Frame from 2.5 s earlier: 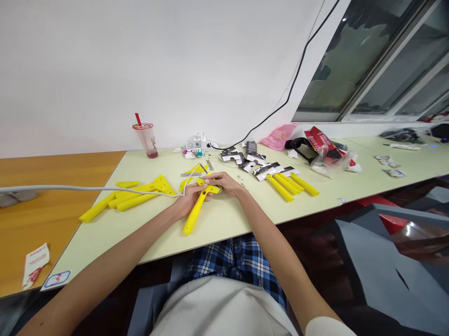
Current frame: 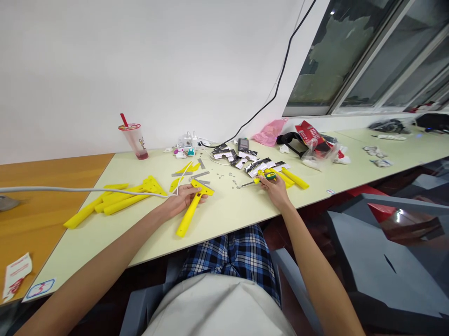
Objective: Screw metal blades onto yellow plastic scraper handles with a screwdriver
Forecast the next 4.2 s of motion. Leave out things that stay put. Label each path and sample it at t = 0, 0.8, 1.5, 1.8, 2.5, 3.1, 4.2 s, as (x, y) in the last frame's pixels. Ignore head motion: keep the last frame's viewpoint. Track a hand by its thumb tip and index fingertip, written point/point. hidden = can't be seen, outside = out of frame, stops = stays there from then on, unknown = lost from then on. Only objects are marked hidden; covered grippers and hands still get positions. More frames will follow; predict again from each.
yellow plastic scraper with metal blade: (192, 206) (200, 209) (208, 207) (208, 205) (207, 201) (201, 193) (197, 200)
green and yellow screwdriver: (265, 176) (265, 176) (238, 173) (233, 175) (231, 179) stops
left hand: (204, 190)/(203, 188) (208, 192)/(209, 191) (216, 189)/(215, 187) (213, 186)/(212, 184) (212, 181)/(211, 180) (203, 178)/(203, 180) (202, 182)/(203, 181)
right hand: (259, 176)/(266, 176) (260, 175)/(264, 175) (234, 169)/(238, 171) (229, 171)/(234, 175) (228, 176)/(232, 179) (231, 176)/(234, 179) (227, 176)/(232, 179)

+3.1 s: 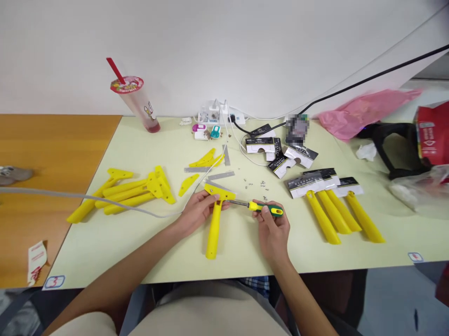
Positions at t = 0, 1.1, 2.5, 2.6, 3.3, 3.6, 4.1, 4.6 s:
yellow plastic scraper with metal blade: (215, 218) (209, 222) (206, 218) (205, 215) (203, 218) (205, 221) (203, 218) (204, 221)
green and yellow screwdriver: (262, 207) (258, 207) (228, 190) (229, 188) (232, 187) (234, 191) (266, 173) (230, 189)
right hand: (264, 206)/(266, 206) (258, 205)/(263, 205) (215, 196)/(223, 193) (217, 196)/(224, 194) (218, 198)/(221, 190) (217, 206)/(222, 193) (246, 174)/(251, 171) (221, 197)/(218, 192)

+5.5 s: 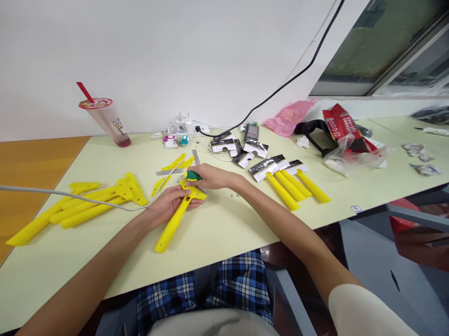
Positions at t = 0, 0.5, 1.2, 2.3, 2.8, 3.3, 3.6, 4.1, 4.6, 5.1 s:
yellow plastic scraper with metal blade: (178, 214) (178, 214) (178, 215) (180, 214) (178, 214) (176, 210) (178, 199) (183, 194) (182, 192) (179, 199)
green and yellow screwdriver: (192, 175) (227, 164) (242, 185) (181, 173) (177, 174) (178, 168) (180, 165) (181, 164) (183, 161) (190, 147)
left hand: (192, 191)/(195, 189) (192, 192)/(194, 190) (191, 192)/(193, 191) (190, 190)/(190, 186) (190, 190)/(192, 187) (193, 189)/(186, 178) (191, 196)/(187, 176) (183, 197)/(197, 185) (182, 196)/(195, 185) (184, 194)/(195, 180)
right hand: (185, 183)/(193, 182) (219, 172)/(223, 172) (240, 194)/(241, 192) (181, 185)/(183, 180) (182, 183)/(184, 179) (183, 180)/(184, 175) (185, 177)/(186, 172) (186, 178)/(189, 173) (182, 176)/(188, 173) (190, 162)/(196, 158)

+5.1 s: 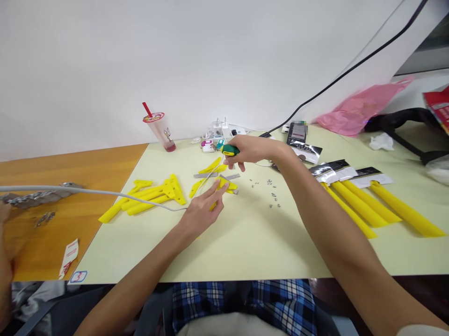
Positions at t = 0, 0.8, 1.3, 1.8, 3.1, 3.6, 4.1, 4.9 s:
yellow plastic scraper with metal blade: (214, 203) (209, 209) stops
green and yellow screwdriver: (227, 150) (222, 165) (222, 159) (217, 168) (215, 174) stops
left hand: (218, 198)/(230, 184) (222, 187)/(216, 186) stops
right hand: (225, 166)/(232, 162) (224, 183)/(232, 176) (218, 173)/(229, 167) (223, 178)/(227, 174) (217, 187)/(224, 179) stops

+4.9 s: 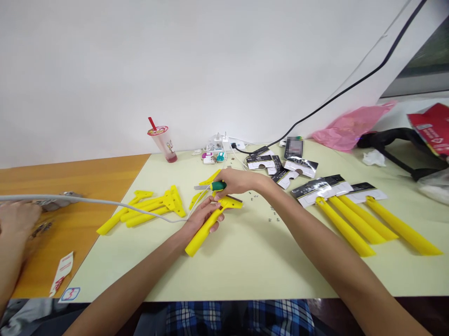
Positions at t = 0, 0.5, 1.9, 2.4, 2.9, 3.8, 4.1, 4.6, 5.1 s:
green and yellow screwdriver: (216, 187) (216, 188) (226, 158) (215, 170) (216, 170) (212, 178) (213, 178) (215, 171) (215, 170)
right hand: (216, 199)/(224, 192) (215, 203)/(223, 195) (217, 162)/(221, 161) (211, 174)/(204, 165) (211, 172)/(206, 164) (214, 182)/(204, 182) (213, 182)/(207, 180) (214, 176)/(204, 171) (215, 178)/(205, 170)

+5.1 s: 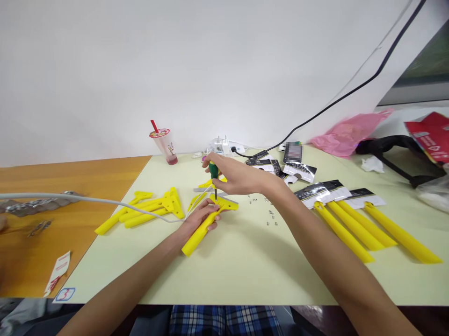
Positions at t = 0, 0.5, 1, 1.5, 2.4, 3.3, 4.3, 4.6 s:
right hand: (213, 180)/(204, 172) (208, 182)/(203, 175) (208, 183)/(205, 174) (211, 184)/(205, 174) (211, 187)/(206, 178) (212, 185)/(206, 178) (206, 191)/(209, 180) (206, 192)/(211, 178)

